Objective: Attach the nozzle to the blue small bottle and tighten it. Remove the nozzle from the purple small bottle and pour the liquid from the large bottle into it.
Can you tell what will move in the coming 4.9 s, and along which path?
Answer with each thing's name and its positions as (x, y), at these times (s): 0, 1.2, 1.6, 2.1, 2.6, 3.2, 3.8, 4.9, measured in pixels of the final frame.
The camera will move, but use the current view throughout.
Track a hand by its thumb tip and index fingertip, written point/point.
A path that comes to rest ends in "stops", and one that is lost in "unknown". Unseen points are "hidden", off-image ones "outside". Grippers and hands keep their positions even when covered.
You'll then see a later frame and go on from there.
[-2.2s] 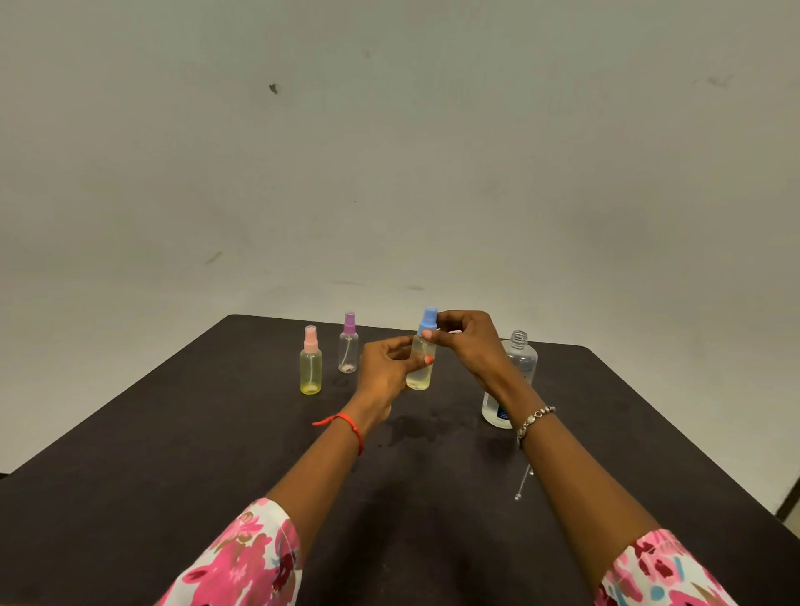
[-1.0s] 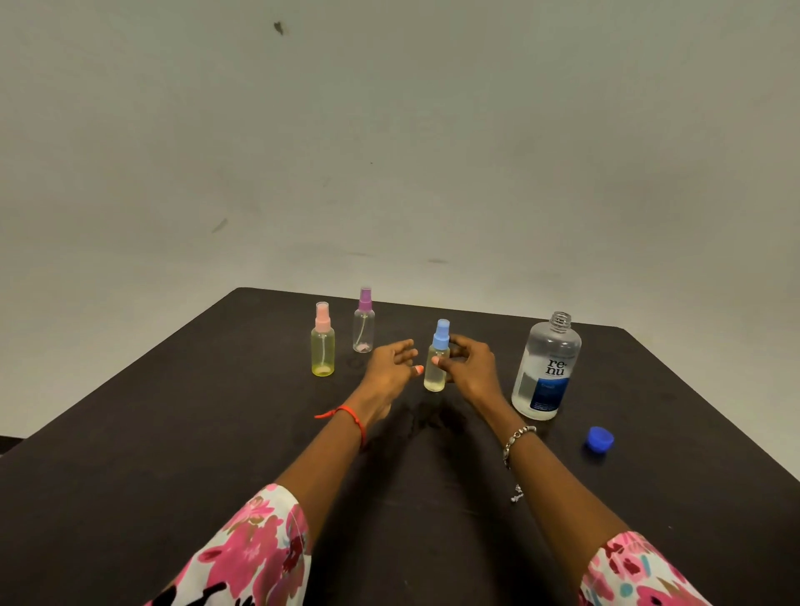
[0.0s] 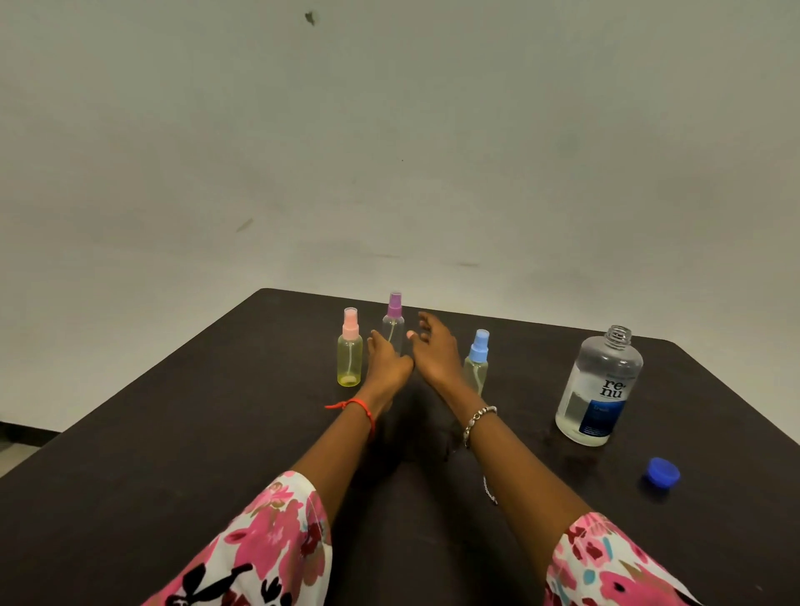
small clear bottle: (392, 332) (443, 371) (451, 381) (452, 387) (450, 390) (414, 377) (441, 373) (499, 369)
purple spray nozzle: (395, 304) (446, 313) (464, 327) (469, 336) (480, 342) (519, 430) (522, 453) (523, 455)
large clear bottle with blue label: (599, 387) (599, 387) (599, 387) (599, 387) (599, 387) (599, 387) (599, 387) (592, 351)
left hand: (410, 360)/(374, 331) (455, 370)/(441, 350) (462, 390)/(453, 365) (463, 398)/(454, 372) (463, 403)/(456, 375) (426, 389)/(411, 365) (455, 387)/(438, 363) (511, 386)/(488, 354)
right hand: (411, 332)/(422, 312) (425, 327)/(444, 340) (463, 339)/(458, 316) (448, 344)/(470, 350) (465, 359)/(462, 344) (508, 432)/(504, 422) (505, 455)/(503, 433) (554, 361)/(590, 305)

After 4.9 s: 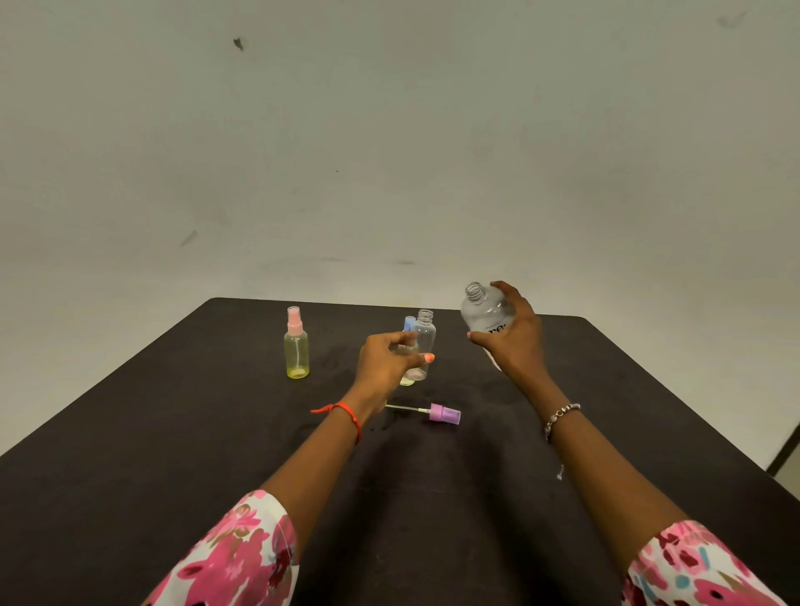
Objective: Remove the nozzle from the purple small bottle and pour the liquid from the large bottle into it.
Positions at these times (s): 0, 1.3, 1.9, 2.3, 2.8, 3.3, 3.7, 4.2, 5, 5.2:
large clear bottle with blue label: (492, 324) (492, 310) (495, 309) (493, 309) (493, 309) (493, 308) stops
right hand: (465, 335)/(490, 287) (464, 330)/(461, 284) stops

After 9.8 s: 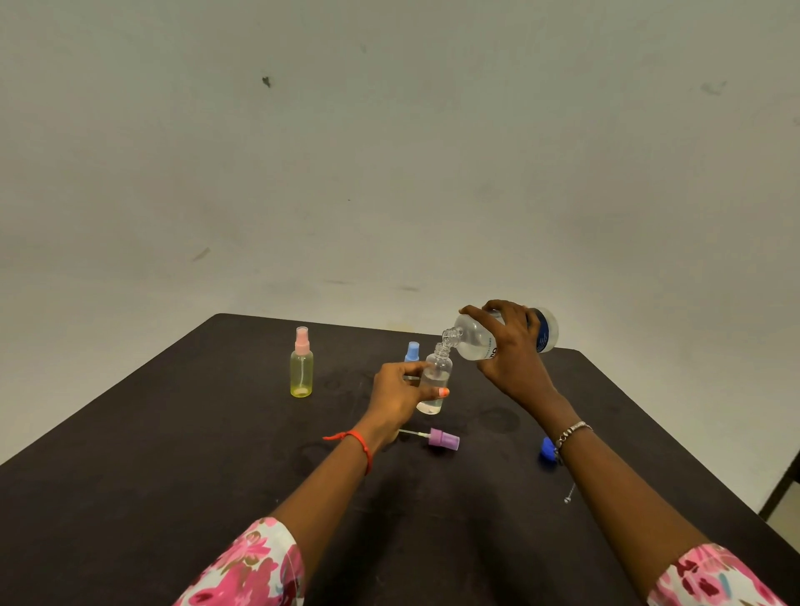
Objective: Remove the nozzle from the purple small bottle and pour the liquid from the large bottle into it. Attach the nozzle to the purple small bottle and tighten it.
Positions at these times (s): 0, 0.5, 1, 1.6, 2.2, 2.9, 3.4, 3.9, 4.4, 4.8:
small clear bottle: (435, 379) (434, 378) (435, 378) (436, 378) (436, 381) (435, 381) (434, 378) (424, 376) (414, 373) (414, 374)
purple spray nozzle: (444, 440) (444, 440) (444, 440) (444, 440) (444, 440) (444, 440) (444, 440) (444, 440) (458, 391) (497, 290)
large clear bottle with blue label: (501, 332) (501, 332) (501, 330) (502, 332) (503, 334) (487, 341) (496, 383) stops
left hand: (445, 391)/(435, 367) (443, 389)/(431, 366) (445, 389)/(431, 364) (447, 391)/(433, 367) (447, 393)/(433, 367) (446, 395)/(432, 369) (445, 391)/(431, 364) (437, 390)/(422, 364) (426, 388)/(413, 362) (426, 387)/(413, 361)
right hand: (478, 356)/(466, 310) (479, 354)/(464, 309) (480, 353)/(463, 309) (480, 352)/(466, 310) (483, 358)/(467, 313) (462, 354)/(484, 303) (482, 381)/(503, 349) (455, 381)/(450, 369) (450, 385)/(450, 381) (487, 296)/(480, 289)

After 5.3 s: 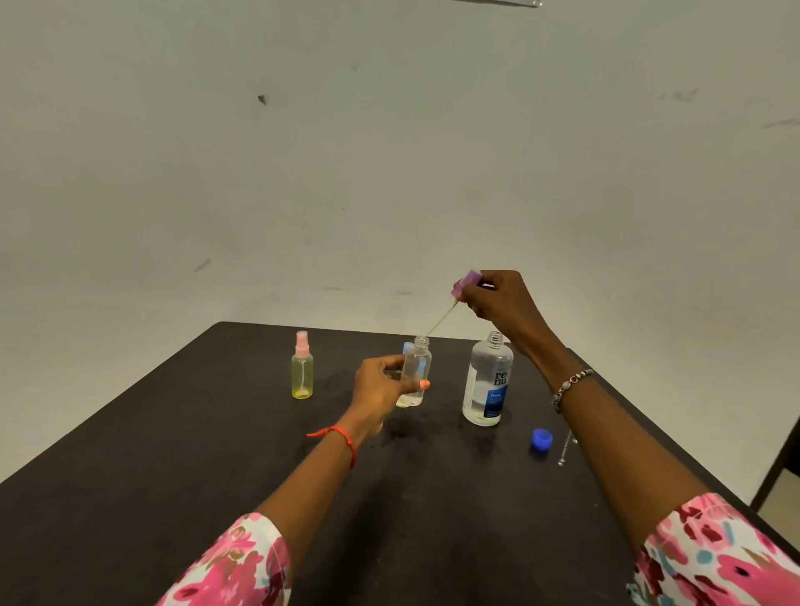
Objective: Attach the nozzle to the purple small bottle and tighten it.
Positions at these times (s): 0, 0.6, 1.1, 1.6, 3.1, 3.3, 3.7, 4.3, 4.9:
small clear bottle: (416, 371) (414, 376) (419, 377) (417, 378) (413, 381) (409, 380) (391, 379) (364, 369) (354, 374)
purple spray nozzle: (466, 284) (460, 279) (424, 329) (424, 336) (417, 339) (414, 337) (395, 338) (371, 335) (357, 342)
left hand: (426, 384)/(411, 360) (425, 389)/(410, 363) (430, 388)/(414, 363) (428, 388)/(413, 364) (424, 390)/(410, 367) (419, 387)/(406, 365) (402, 386)/(391, 365) (348, 405)/(328, 375) (335, 404)/(323, 385)
right hand: (459, 288)/(456, 289) (453, 284)/(451, 284) (421, 341)/(424, 336) (409, 346)/(434, 355) (411, 352)/(412, 342) (404, 350)/(409, 343) (383, 355)/(392, 345) (358, 365)/(367, 349) (349, 369)/(357, 357)

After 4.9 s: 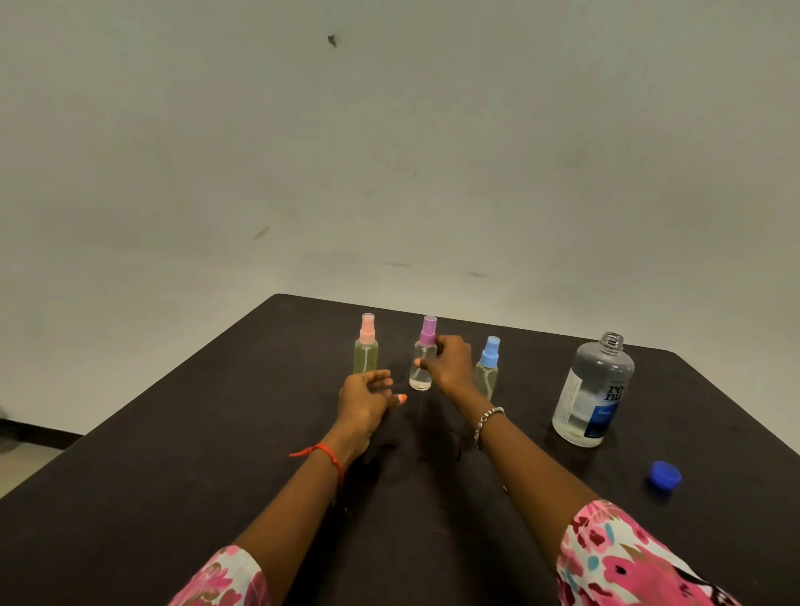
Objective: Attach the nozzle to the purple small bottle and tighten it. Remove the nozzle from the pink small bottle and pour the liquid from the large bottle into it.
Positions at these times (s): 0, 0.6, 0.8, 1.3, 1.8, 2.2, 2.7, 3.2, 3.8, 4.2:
small yellowish bottle: (365, 359) (365, 359) (365, 359) (366, 370) (425, 379) (460, 383) (471, 391) (477, 393) (446, 399) (451, 386)
pink spray nozzle: (368, 329) (368, 329) (368, 329) (365, 333) (432, 334) (474, 335) (492, 342) (505, 339) (576, 326) (506, 432)
left hand: (402, 400)/(387, 376) (400, 393)/(387, 373) (383, 385)/(364, 372) (376, 372)/(362, 353) (438, 377)/(427, 356) (472, 386)/(462, 361) (486, 393)/(482, 370) (490, 400)/(482, 373) (459, 405)/(447, 381) (463, 390)/(450, 369)
right hand: (418, 360)/(426, 346) (412, 359)/(434, 328) (408, 336)/(424, 309) (362, 346)/(369, 335) (423, 344)/(441, 353) (475, 350)/(470, 328) (491, 358)/(478, 343) (499, 354)/(491, 328) (559, 333)/(552, 326) (509, 437)/(505, 412)

